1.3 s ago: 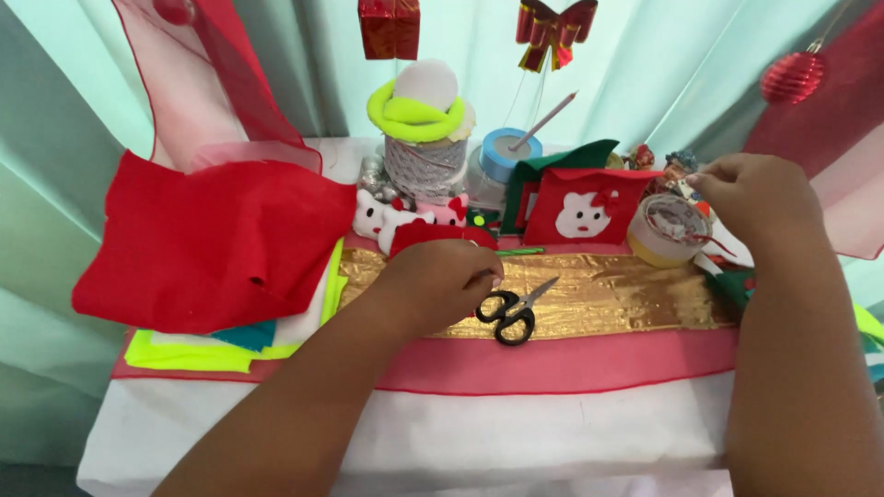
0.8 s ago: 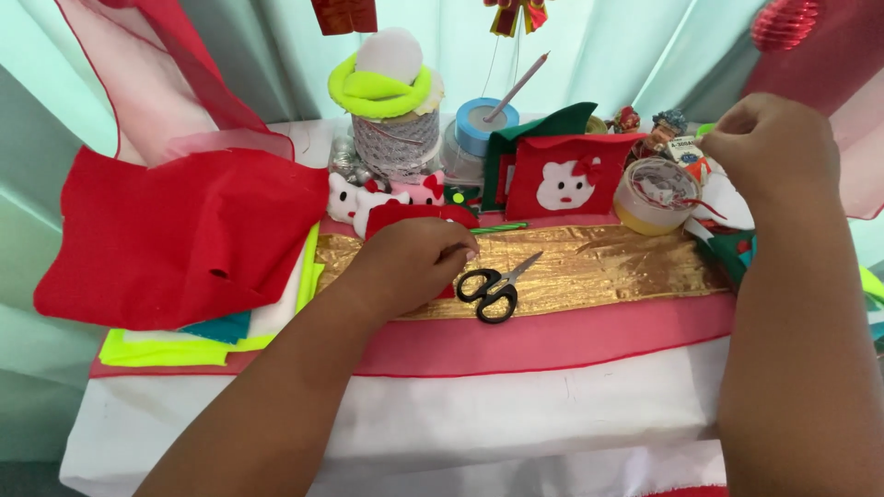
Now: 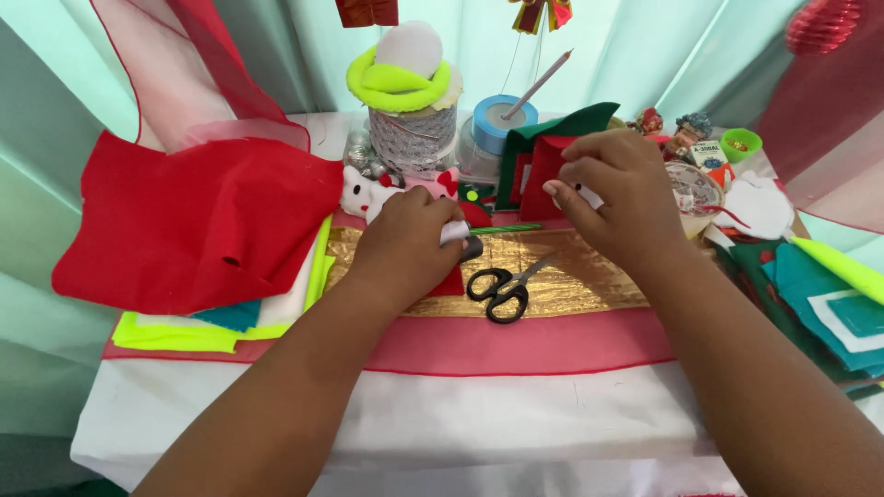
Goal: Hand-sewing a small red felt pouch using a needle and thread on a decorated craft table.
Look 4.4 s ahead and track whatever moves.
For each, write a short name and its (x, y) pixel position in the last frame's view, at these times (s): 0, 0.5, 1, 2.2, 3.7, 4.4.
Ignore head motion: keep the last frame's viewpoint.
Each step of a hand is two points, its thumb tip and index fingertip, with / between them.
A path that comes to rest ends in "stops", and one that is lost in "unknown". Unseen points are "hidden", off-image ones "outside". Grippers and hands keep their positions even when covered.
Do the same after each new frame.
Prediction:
black-handled scissors: (507, 289) (507, 289) (507, 289) (507, 289) (496, 293) (489, 333)
pair of white and dark thread spools: (460, 239) (481, 240) (568, 234) (595, 238) (609, 215) (629, 195)
left hand: (461, 240)/(458, 216) (488, 267)/(487, 212) (543, 287)/(539, 193) (507, 272)/(525, 251) (512, 307)/(507, 253) (512, 320)/(518, 261)
right hand: (553, 182)/(558, 177) (492, 245)/(483, 201) (578, 229)/(561, 202) (592, 239)/(585, 226) (608, 211)/(593, 201) (536, 228)/(529, 220)

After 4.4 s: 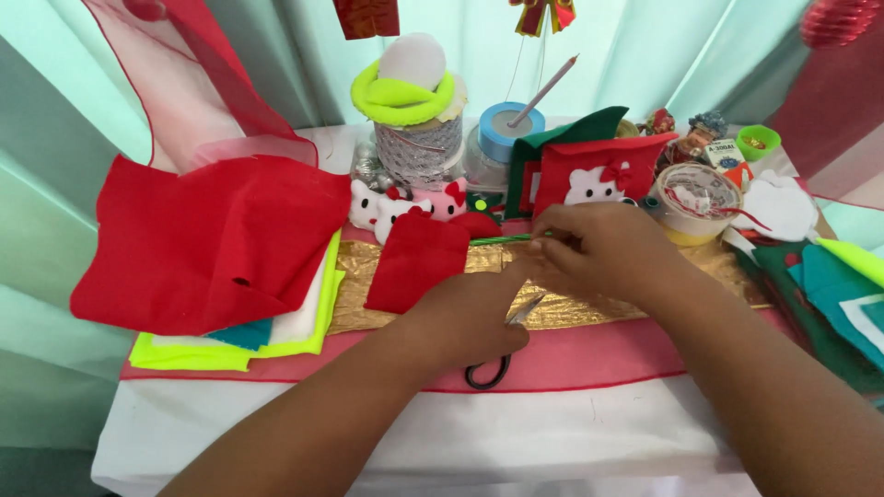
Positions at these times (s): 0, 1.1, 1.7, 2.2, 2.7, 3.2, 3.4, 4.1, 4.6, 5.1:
small red felt pouch: (417, 260) (437, 274) (494, 234) (503, 244) (504, 255) (517, 260) (524, 274) (545, 262) (545, 293) (512, 280)
black-handled scissors: (500, 351) (582, 326) stops
left hand: (524, 337)/(528, 275) (412, 255)/(388, 260) (459, 231)/(455, 227) (496, 216)/(508, 217) (495, 222)/(503, 209) (502, 238)/(510, 216) (496, 246)/(516, 234) (494, 260)/(514, 244) (515, 286)/(541, 265) (490, 258)/(520, 218)
right hand: (546, 240)/(539, 232) (551, 293)/(545, 285) (536, 237)/(525, 213) (530, 223)/(525, 206) (534, 214)/(528, 209) (527, 232)/(524, 213) (548, 223)/(541, 217) (552, 227)/(568, 181) (536, 245)/(531, 191) (535, 252)/(517, 206)

